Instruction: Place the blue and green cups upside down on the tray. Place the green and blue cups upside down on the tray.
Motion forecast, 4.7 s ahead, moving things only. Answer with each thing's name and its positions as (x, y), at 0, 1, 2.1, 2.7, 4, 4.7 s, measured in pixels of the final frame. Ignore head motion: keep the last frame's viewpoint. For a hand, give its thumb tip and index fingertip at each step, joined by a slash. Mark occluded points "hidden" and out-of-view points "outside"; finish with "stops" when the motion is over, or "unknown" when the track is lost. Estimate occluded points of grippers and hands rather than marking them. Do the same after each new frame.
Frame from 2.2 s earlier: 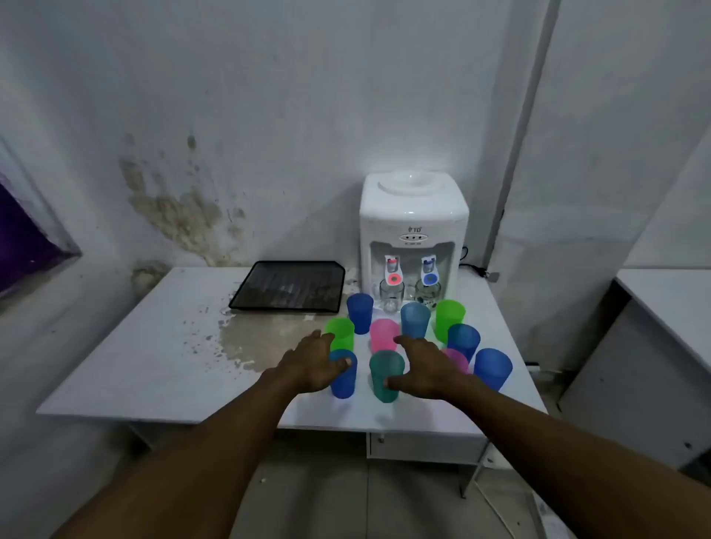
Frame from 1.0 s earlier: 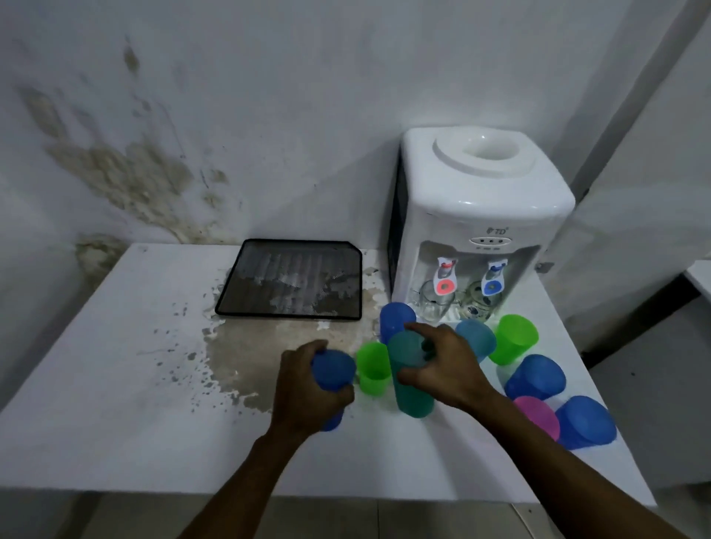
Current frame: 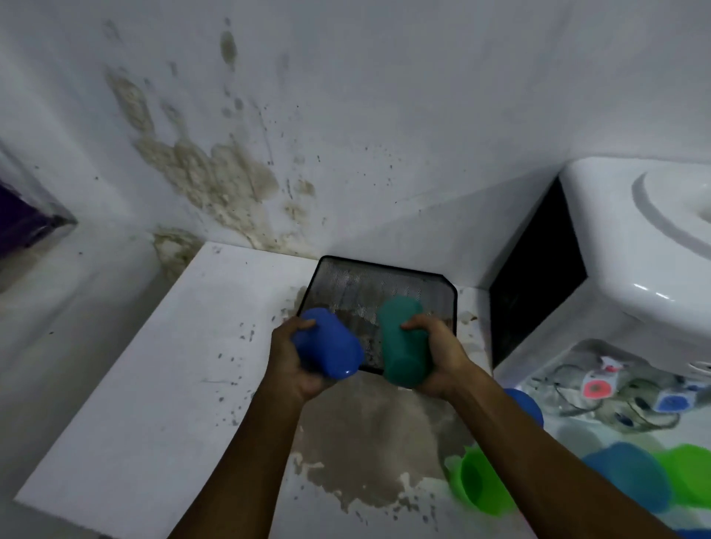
blue plastic cup: (329, 343) (344, 274) (337, 266) stops
dark green plastic cup: (403, 340) (368, 274) stops
bright green plastic cup: (480, 481) (480, 481) (480, 481) (480, 481) (341, 345) (333, 296)
blue plastic cup: (524, 407) (524, 407) (524, 407) (507, 416) (443, 373) (394, 328)
left hand: (326, 322)/(335, 320) (337, 275)/(337, 259) (348, 299)/(335, 244) (467, 502)/(481, 421) (342, 318)/(351, 324) (341, 305)/(322, 278)
right hand: (401, 329)/(392, 332) (364, 278)/(378, 254) (380, 288)/(414, 258) (527, 431)/(540, 408) (443, 343)/(466, 339) (385, 314)/(402, 317)

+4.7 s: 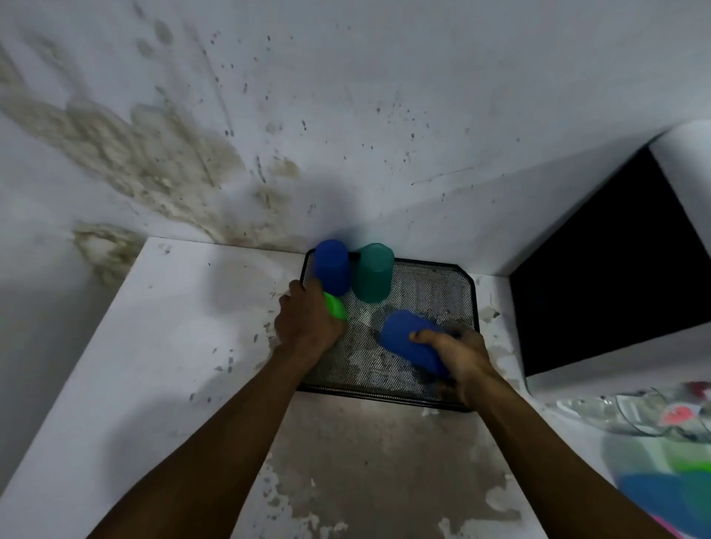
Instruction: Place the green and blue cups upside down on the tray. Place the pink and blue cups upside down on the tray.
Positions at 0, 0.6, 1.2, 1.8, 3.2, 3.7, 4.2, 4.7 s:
blue plastic cup: (413, 341) (422, 304) (414, 277) stops
pink plastic cup: (625, 538) (625, 538) (625, 538) (625, 538) (542, 516) (443, 437) (386, 332) (385, 313)
light blue plastic cup: (667, 500) (667, 500) (667, 500) (667, 500) (676, 494) (615, 509) (479, 383) (466, 296)
left hand: (347, 323)/(318, 287) (351, 327)/(310, 279) (338, 321)/(319, 279) (370, 340)/(333, 286) outside/(566, 483) (461, 424)/(451, 422) (413, 358)/(373, 324) (398, 331)/(372, 288)
right hand: (410, 335)/(428, 334) (415, 313)/(438, 287) (419, 289)/(427, 251) (444, 352)/(472, 303) (682, 536)/outside (647, 527)/(667, 486) (485, 378)/(506, 375) (472, 300)/(492, 275)

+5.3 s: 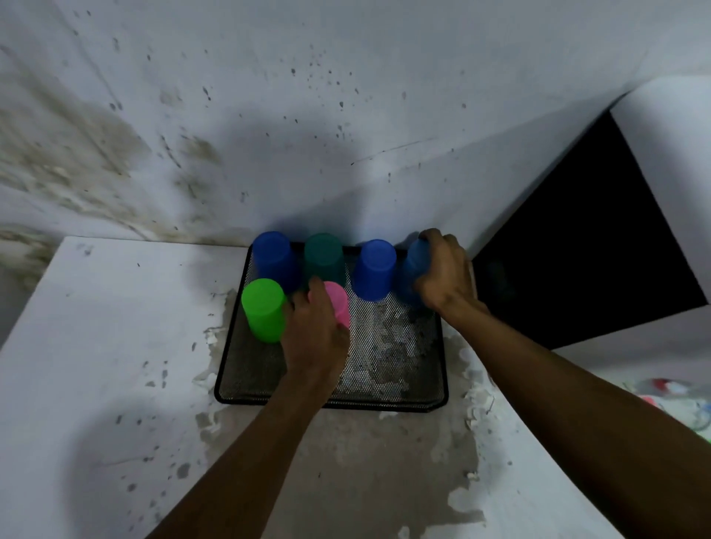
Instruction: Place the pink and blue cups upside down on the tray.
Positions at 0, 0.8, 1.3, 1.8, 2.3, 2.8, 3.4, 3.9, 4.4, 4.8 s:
pink plastic cup: outside outside outside outside outside outside (363, 426) (277, 356) (262, 354) (264, 355)
blue plastic cup: outside outside outside outside outside outside (481, 440) (398, 324) (379, 310) (379, 309)
left hand: (344, 324)/(315, 277) (378, 353)/(334, 296) (557, 523)/(560, 484) outside outside outside/(615, 538) (408, 427)/(362, 387) (294, 388)/(253, 349) (285, 378)/(240, 327) (286, 379)/(242, 326)
right hand: (419, 281)/(423, 238) (430, 358)/(468, 298) (611, 524)/(619, 490) outside outside outside (493, 443)/(512, 417) (390, 342)/(422, 312) (363, 329)/(392, 297) (360, 327)/(388, 294)

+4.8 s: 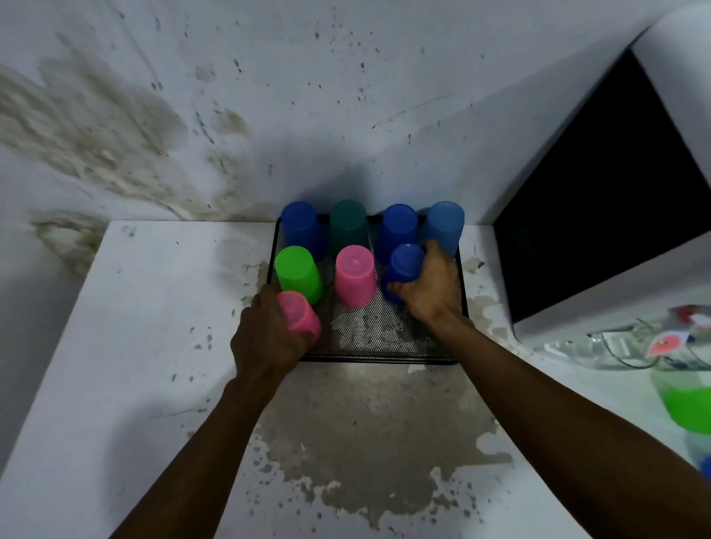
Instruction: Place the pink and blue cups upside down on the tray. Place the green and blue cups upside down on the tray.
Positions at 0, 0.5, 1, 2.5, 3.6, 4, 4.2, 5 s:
bright green plastic cup: (689, 408) (689, 408) (689, 408) (602, 450) (372, 319) (366, 318) (363, 314) (364, 312)
blue plastic cup: (705, 468) (705, 468) (705, 468) outside (456, 283) (446, 270) (446, 268) (446, 276)
left hand: (321, 334)/(277, 288) (354, 343)/(282, 290) (550, 432)/(540, 404) (691, 509)/(648, 413) (388, 335)/(352, 290) (384, 333)/(351, 290) (379, 333)/(348, 291) (387, 339)/(348, 277)
right hand: (387, 287)/(412, 254) (420, 314)/(450, 278) (611, 435)/(620, 418) outside (452, 294)/(486, 262) (435, 287)/(465, 245) (438, 288)/(460, 246) (442, 302)/(478, 255)

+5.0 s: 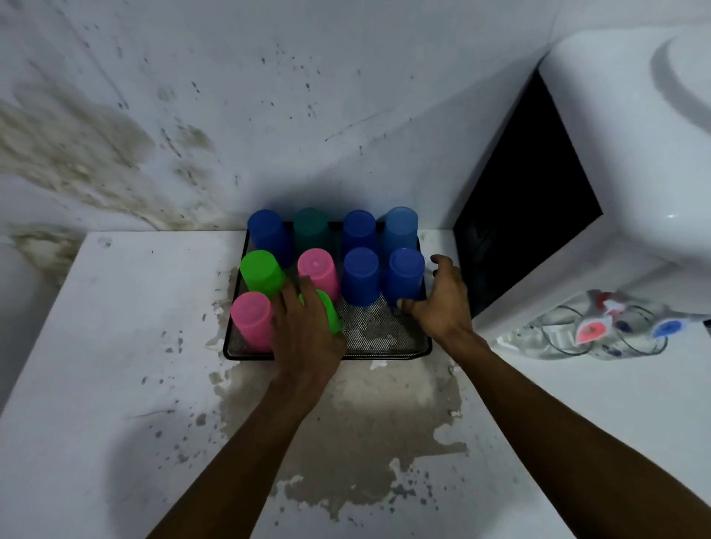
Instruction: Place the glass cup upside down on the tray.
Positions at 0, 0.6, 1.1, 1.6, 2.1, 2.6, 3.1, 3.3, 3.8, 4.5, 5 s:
bright green plastic cup: (327, 312) (313, 318) stops
clear glass mug: (554, 331) (554, 331) (567, 339) (567, 349) (503, 389) (376, 371) (369, 335) (383, 326) (391, 322) (385, 325) (381, 325)
clear glass mug: (630, 333) (630, 333) (638, 342) (639, 353) (593, 409) (460, 369) (434, 315) (433, 317) (433, 316) (413, 319) (404, 316)
left hand: (344, 335)/(306, 277) (528, 394)/(520, 359) (594, 371)/(545, 308) (595, 375)/(549, 322) (548, 423)/(492, 367) (408, 369)/(363, 347) (397, 347)/(356, 326) (401, 330)/(371, 318) (387, 319)/(362, 305) (364, 334)/(369, 298) (364, 336)/(365, 300)
right hand: (398, 300)/(431, 256) (559, 403)/(573, 391) (618, 358)/(666, 332) (610, 357)/(647, 336) (579, 420)/(592, 389) (458, 358)/(459, 354) (423, 317)/(453, 306) (426, 316)/(453, 303) (424, 316)/(449, 304) (394, 318)/(422, 297) (383, 316)/(408, 293)

